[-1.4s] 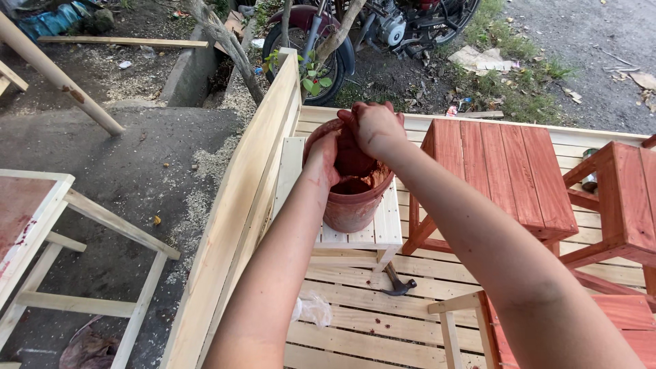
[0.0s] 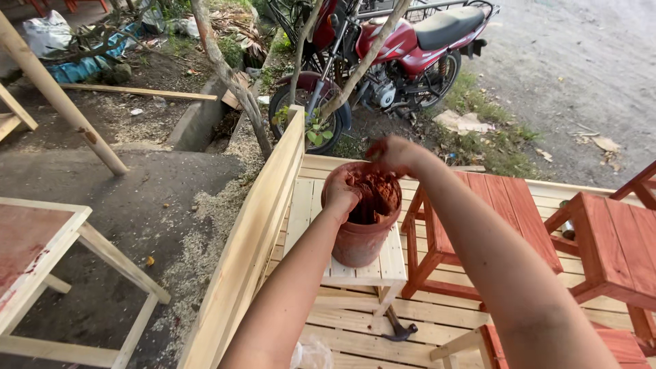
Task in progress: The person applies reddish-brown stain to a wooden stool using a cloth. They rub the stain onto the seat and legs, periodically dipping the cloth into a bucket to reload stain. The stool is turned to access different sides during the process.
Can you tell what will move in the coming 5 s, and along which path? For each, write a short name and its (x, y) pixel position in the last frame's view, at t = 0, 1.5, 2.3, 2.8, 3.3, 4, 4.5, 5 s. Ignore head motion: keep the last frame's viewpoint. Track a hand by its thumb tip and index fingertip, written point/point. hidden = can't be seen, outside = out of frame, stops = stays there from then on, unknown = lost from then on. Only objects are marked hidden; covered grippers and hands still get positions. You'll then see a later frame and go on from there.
stain-soaked reddish-brown cloth: (367, 195) (362, 173) (367, 180) (367, 157) (369, 169) (355, 184) (365, 190) (364, 200)
left hand: (359, 193)/(360, 170) (361, 149)/(349, 129) (349, 167)/(361, 145) (378, 181)/(372, 165) (353, 167)/(350, 145) (334, 150)/(364, 170) (349, 158)/(355, 152) (356, 182)/(352, 178)
right hand: (367, 173)/(371, 160) (374, 185)/(400, 148) (356, 178)/(368, 153) (370, 138)/(382, 122) (402, 161)/(387, 168) (369, 163)/(366, 160) (378, 169)/(370, 171) (369, 176)/(357, 179)

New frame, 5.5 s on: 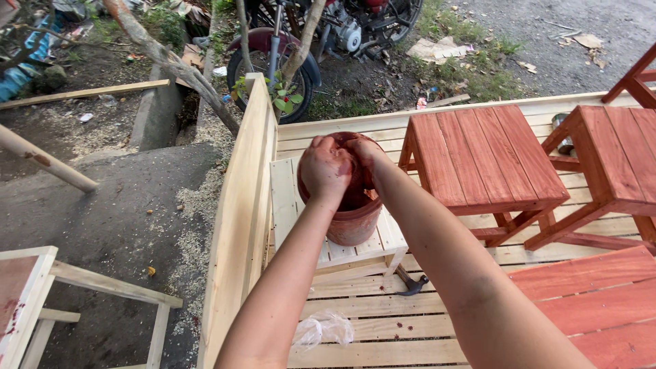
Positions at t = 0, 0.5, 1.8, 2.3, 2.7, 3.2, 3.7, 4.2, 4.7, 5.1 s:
stain-soaked reddish-brown cloth: (351, 169) (349, 149) (339, 152) (347, 159) (357, 160) (367, 166) (354, 158) (349, 150) (354, 155) (357, 150)
left hand: (342, 152)/(335, 153) (333, 132)/(330, 137) (324, 121)/(327, 137) (333, 140)/(331, 150) (339, 141)/(338, 147) (353, 147)/(346, 156) (338, 136)/(326, 138) (340, 128)/(325, 124) (356, 152)/(345, 139) (362, 164)/(360, 155)
right hand: (341, 139)/(326, 146) (339, 125)/(334, 127) (343, 122)/(359, 120) (352, 133)/(341, 136) (356, 137)/(336, 136) (359, 140)/(345, 151) (345, 131)/(330, 138) (364, 125)/(353, 127) (339, 134)/(329, 142) (330, 137)/(330, 143)

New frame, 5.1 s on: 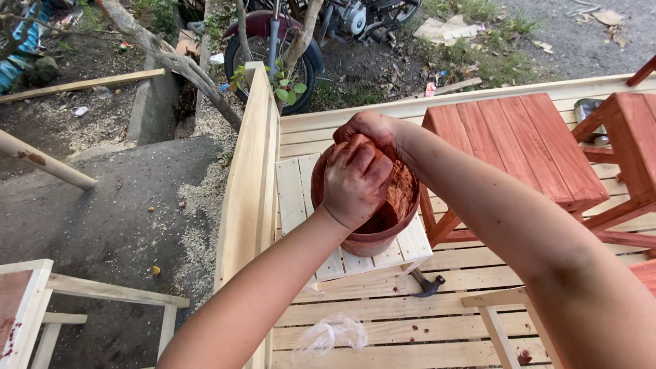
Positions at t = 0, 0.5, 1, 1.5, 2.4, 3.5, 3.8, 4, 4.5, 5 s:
stain-soaked reddish-brown cloth: (377, 154) (373, 163) (384, 168) (366, 176) (358, 155) outside outside outside outside outside
left hand: (387, 172)/(385, 163) (397, 184)/(399, 176) (383, 172)/(379, 168) (356, 138)/(344, 148) (341, 139)/(350, 126) (644, 300)/(642, 285) (586, 305)/(582, 300) (551, 328)/(535, 311) (519, 338)/(522, 327) (521, 352)/(514, 339)
right hand: (344, 137)/(345, 144) (351, 143)/(347, 152) (352, 141)/(342, 152) (355, 209)/(349, 165) (356, 165)/(356, 135) outside outside outside outside outside

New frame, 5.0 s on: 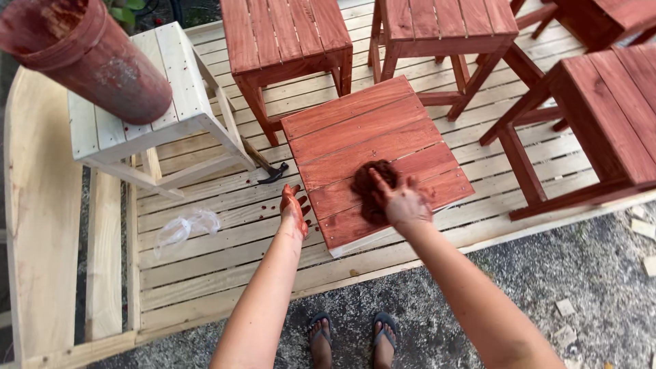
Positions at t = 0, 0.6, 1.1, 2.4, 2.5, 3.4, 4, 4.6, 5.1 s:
stain-soaked reddish-brown cloth: (373, 188) (445, 159) (383, 184) (444, 156) (449, 154) (327, 198) (434, 160) (330, 203) (476, 172)
left hand: (286, 180)/(300, 181) (295, 149)/(335, 139) (315, 155)/(340, 151) (301, 197)/(285, 190) (302, 198)/(287, 190) (296, 204)/(287, 194) (301, 199)/(289, 191) (286, 212)/(276, 201) (316, 195)/(296, 180)
right hand: (374, 194)/(371, 172) (440, 155)/(456, 129) (393, 165)/(397, 154) (444, 177)/(441, 149) (451, 173)/(446, 144) (324, 220)/(309, 198) (427, 182)/(421, 165) (321, 229)/(311, 206) (464, 182)/(466, 167)

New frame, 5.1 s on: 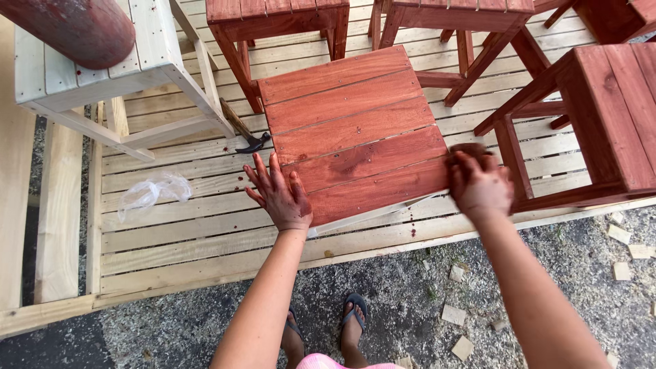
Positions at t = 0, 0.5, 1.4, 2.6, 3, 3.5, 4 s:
stain-soaked reddish-brown cloth: (468, 164) (313, 200) (370, 169) (469, 135) (285, 155) (379, 149) (471, 112)
left hand: (294, 172)/(273, 153) (265, 187)/(254, 168) (238, 168)/(229, 153) (251, 152)/(240, 142) (229, 128)/(220, 114) (247, 115)/(237, 101) (246, 124)/(238, 116)
right hand: (455, 173)/(458, 157) (312, 227)/(300, 198) (359, 184)/(352, 161) (450, 140)/(455, 124) (280, 179)/(265, 153) (384, 175)/(368, 145) (449, 119)/(453, 105)

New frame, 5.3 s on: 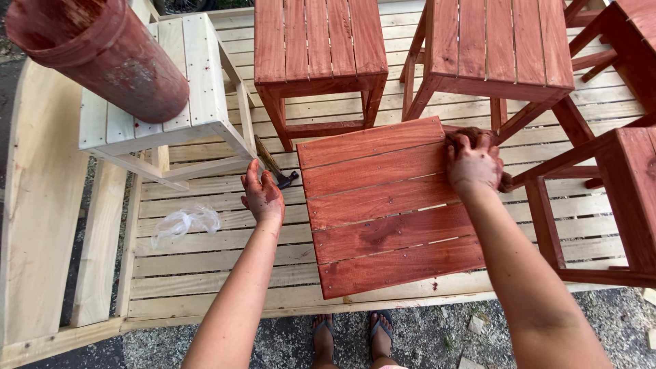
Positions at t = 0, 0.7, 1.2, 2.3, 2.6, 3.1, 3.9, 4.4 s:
stain-soaked reddish-brown cloth: (470, 145) (314, 152) (450, 128) (396, 139) (468, 133) (324, 155) (477, 139) (341, 166)
left hand: (266, 172)/(258, 160) (259, 165)/(252, 153) (269, 168)/(263, 158) (264, 166)/(258, 155) (266, 165)/(260, 154) (278, 168)/(271, 155) (292, 165)/(286, 152) (279, 164)/(274, 150)
right hand: (446, 150)/(452, 136) (318, 163)/(296, 150) (437, 133)/(443, 119) (407, 158)/(386, 130) (460, 142)/(456, 126) (331, 179)/(305, 153) (454, 144)/(466, 124) (342, 188)/(335, 155)

